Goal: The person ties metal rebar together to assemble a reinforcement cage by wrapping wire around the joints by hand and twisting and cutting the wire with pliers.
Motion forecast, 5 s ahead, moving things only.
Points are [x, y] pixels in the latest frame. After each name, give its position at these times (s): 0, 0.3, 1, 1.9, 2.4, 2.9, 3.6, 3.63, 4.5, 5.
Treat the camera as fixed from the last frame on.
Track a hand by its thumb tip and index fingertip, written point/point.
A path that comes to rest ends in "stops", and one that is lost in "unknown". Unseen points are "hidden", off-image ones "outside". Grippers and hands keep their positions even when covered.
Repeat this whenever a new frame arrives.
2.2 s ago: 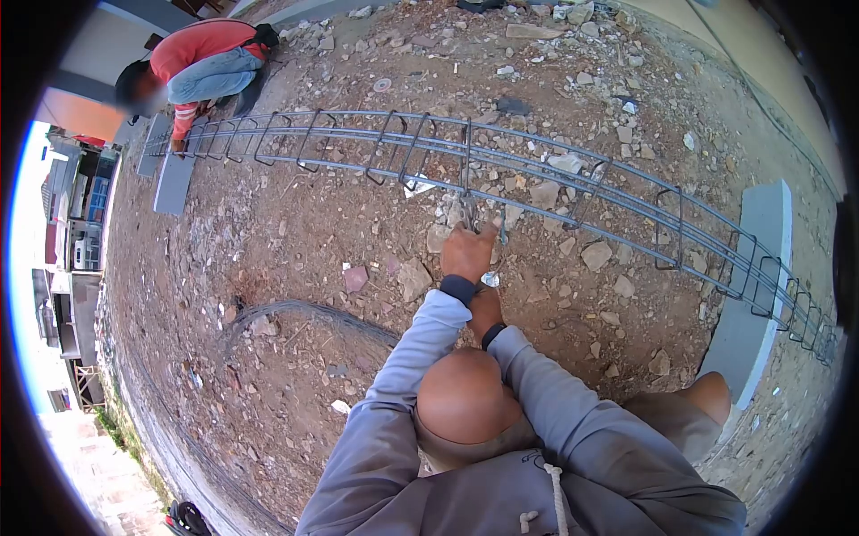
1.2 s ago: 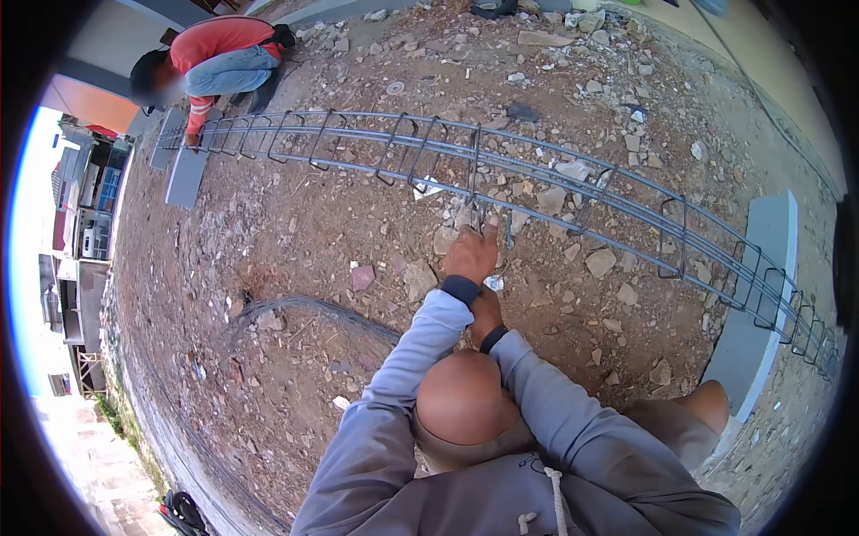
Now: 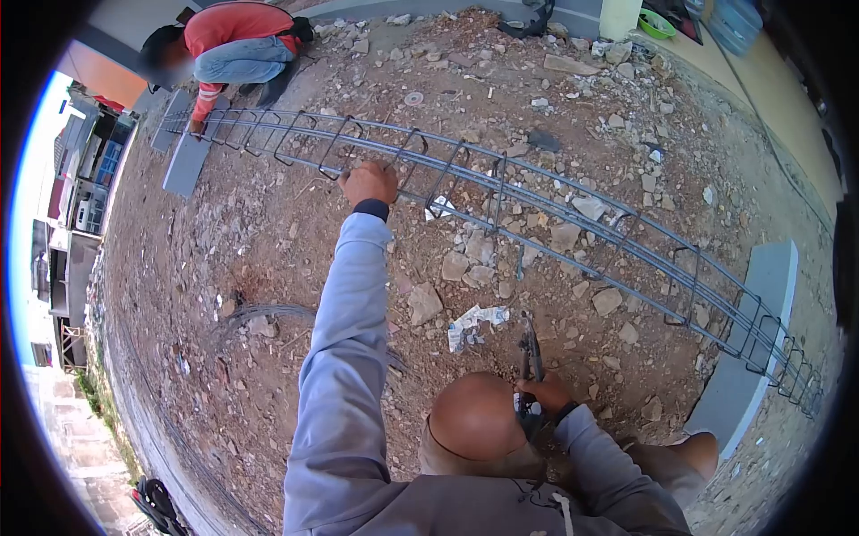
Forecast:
dark metal pliers: [529, 362] [539, 361] [541, 361] [544, 364] [557, 342] [790, 458] hidden hidden hidden hidden
square rebar stirrup: [407, 161] [380, 153] [357, 156] stops
left hand: [386, 167]/[383, 170] [363, 159]/[361, 163] [420, 160]/[406, 162] [405, 161]/[395, 161] [549, 291]/[560, 284] unknown
right hand: [520, 382]/[524, 385] [529, 387]/[533, 388] [531, 389]/[538, 385] [537, 393]/[544, 393] [562, 383]/[556, 375] unknown

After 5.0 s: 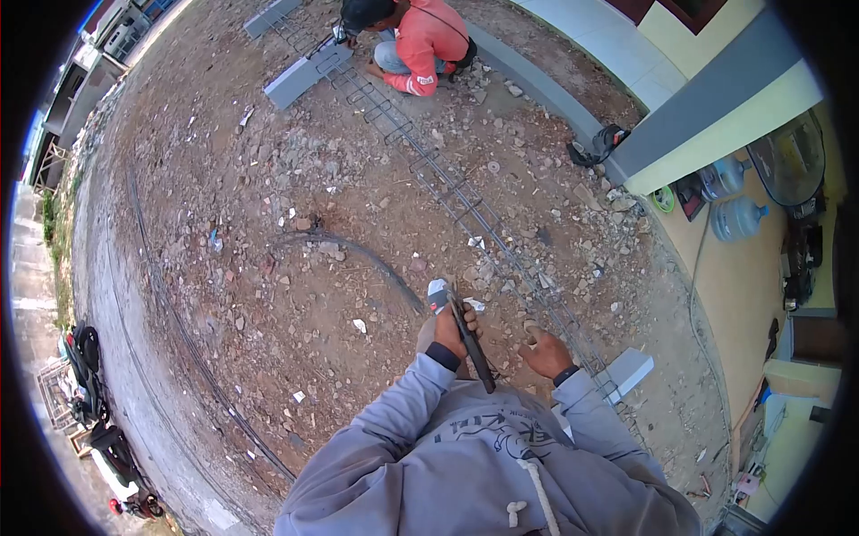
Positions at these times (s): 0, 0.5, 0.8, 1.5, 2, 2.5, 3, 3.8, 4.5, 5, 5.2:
dark metal pliers: [467, 335] [331, 203] [321, 140] [339, 119] [332, 117] [337, 118] [342, 118] [349, 119] [356, 124] [364, 130] [364, 133]
square rebar stirrup: [456, 199] [456, 199] [456, 199] [456, 199] [456, 199] [456, 199] [456, 199] [456, 199] [456, 191] [446, 187] [441, 181]
square rebar stirrup: [430, 175] [430, 175] [430, 175] [430, 175] [430, 175] [430, 175] [430, 175] [409, 152] stops
left hand: [456, 301]/[466, 307] [315, 178]/[324, 178] [315, 124]/[319, 121] [353, 118]/[352, 118] [344, 118]/[343, 119] unknown
right hand: [516, 355]/[527, 336] [418, 184]/[430, 173] [406, 145]/[415, 152] [391, 121]/[409, 132] [393, 135]/[408, 136] [391, 126]/[406, 125] [390, 125]/[408, 128] [402, 150]/[405, 152] [439, 172]/[444, 177] [437, 185]/[441, 186] [431, 182]/[436, 184]

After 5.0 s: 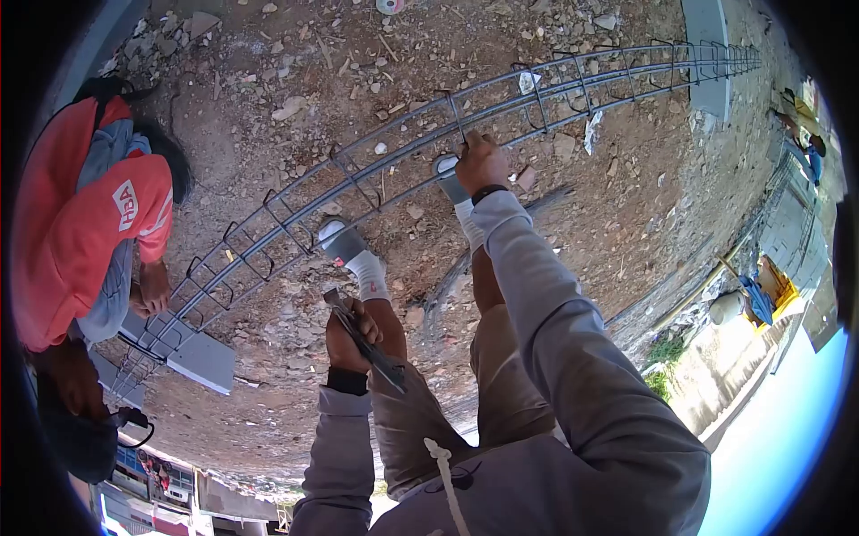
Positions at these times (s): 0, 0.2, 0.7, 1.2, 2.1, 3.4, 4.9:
dark metal pliers: [362, 339] [368, 336] [377, 327] [397, 323] [345, 334] [794, 321] [819, 223]
square rebar stirrup: [532, 99] [532, 99] [537, 98] [509, 105] [489, 134] hidden hidden
square rebar stirrup: [456, 123] [440, 131] [436, 137] [436, 137] [436, 137] hidden hidden
left hand: [342, 299]/[357, 311] [348, 295]/[365, 307] [359, 287]/[375, 298] [380, 278]/[395, 292] [307, 319]/[323, 310] [809, 269]/[803, 278] [824, 194]/[822, 204]
right hand: [467, 150]/[468, 141] [456, 160]/[456, 149] [546, 118]/[554, 113] [520, 126]/[520, 124] [354, 354]/[358, 325] [781, 361]/[799, 322] unknown

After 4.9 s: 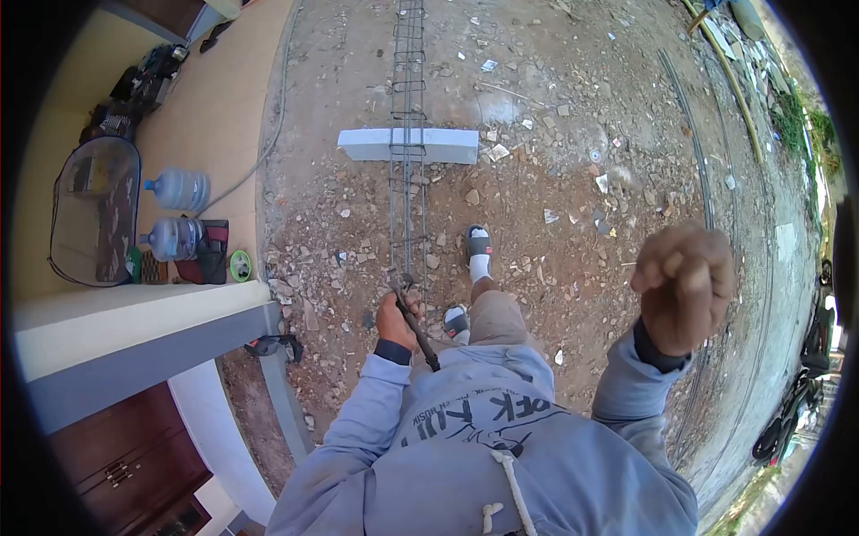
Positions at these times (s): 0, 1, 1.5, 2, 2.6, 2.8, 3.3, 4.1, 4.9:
dark metal pliers: [415, 326] [450, 213] [438, 213] [409, 206] [253, 168] [217, 186] [199, 166] [213, 52] outside
long thin tie wire: hidden [511, 194] [502, 205] [511, 203] [441, 160] [392, 133] [349, 104] [315, 55] outside
left hand: [391, 290]/[402, 294] [454, 187]/[456, 196] [443, 189]/[442, 199] [409, 177]/[413, 187] [230, 147]/[237, 155] [193, 159]/[200, 164] [178, 140]/[184, 142] [199, 36]/[203, 39] outside
right hand: [698, 257]/[675, 269] [515, 211]/[519, 212] [503, 225]/[505, 225] [511, 208]/[514, 212] [438, 162]/[439, 169] [384, 136]/[385, 140] [342, 103]/[344, 108] [308, 61]/[313, 65] outside

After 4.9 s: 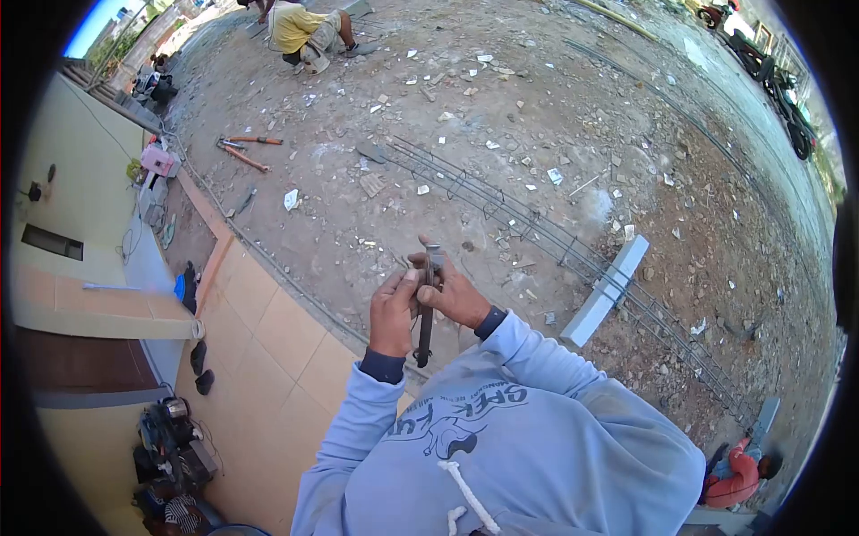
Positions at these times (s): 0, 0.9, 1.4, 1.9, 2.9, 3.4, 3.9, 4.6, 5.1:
dark metal pliers: [428, 297] [462, 207] [459, 273] [471, 280] stops
long thin tie wire: [407, 261] [420, 83] [449, 197] [454, 212] [447, 197] stops
left hand: [408, 272]/[425, 272] [419, 69]/[425, 76] [463, 180]/[469, 182] [460, 202]/[462, 203] [445, 195]/[446, 190] [445, 195]/[452, 185] [445, 190]/[449, 191] [440, 196]/[445, 190] [440, 197]/[444, 193]
right hand: [424, 295]/[425, 241] [449, 165]/[460, 178] [457, 246]/[460, 249] [455, 210]/[456, 210] [449, 200]/[450, 197] [448, 199]/[449, 197] stops

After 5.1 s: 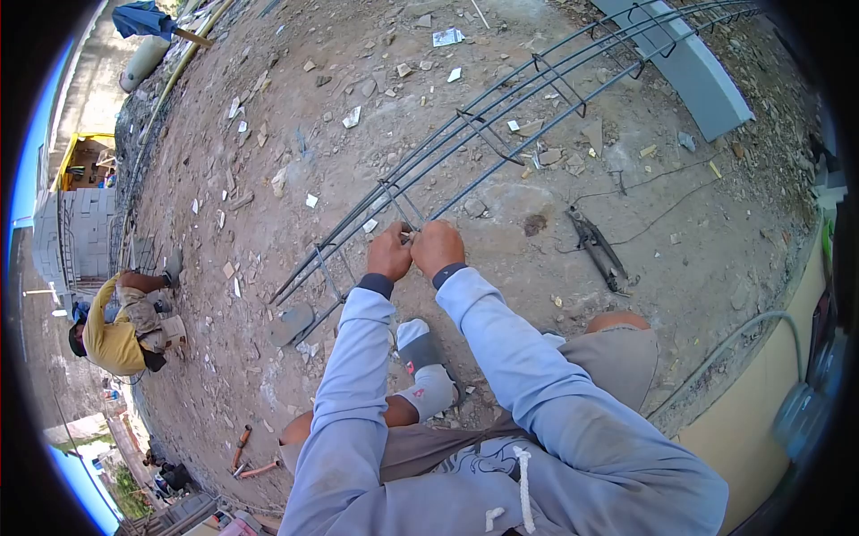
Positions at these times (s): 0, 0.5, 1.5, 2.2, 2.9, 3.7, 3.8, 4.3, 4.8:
dark metal pliers: [596, 248] [596, 248] [596, 248] [596, 248] [596, 248] [596, 248] [596, 248] [596, 248] [599, 230]
long thin tie wire: [411, 234] [416, 236] [415, 227] [434, 282] [426, 289] [408, 246] [406, 254] [437, 283] [437, 283]
left hand: [415, 243]/[406, 231] [405, 228]/[408, 231] [401, 225]/[400, 218] [406, 248]/[415, 235] [419, 229]/[421, 232] [422, 228]/[421, 232] [425, 229]/[425, 234] [413, 223]/[401, 218] [394, 237]/[425, 245]
right hand: [415, 237]/[424, 238] [421, 237]/[427, 239] [416, 229]/[427, 238] [414, 229]/[430, 244] [423, 232]/[432, 243] [443, 234]/[451, 235] [422, 259]/[426, 269] [574, 198]/[580, 189] [616, 263]/[624, 250]

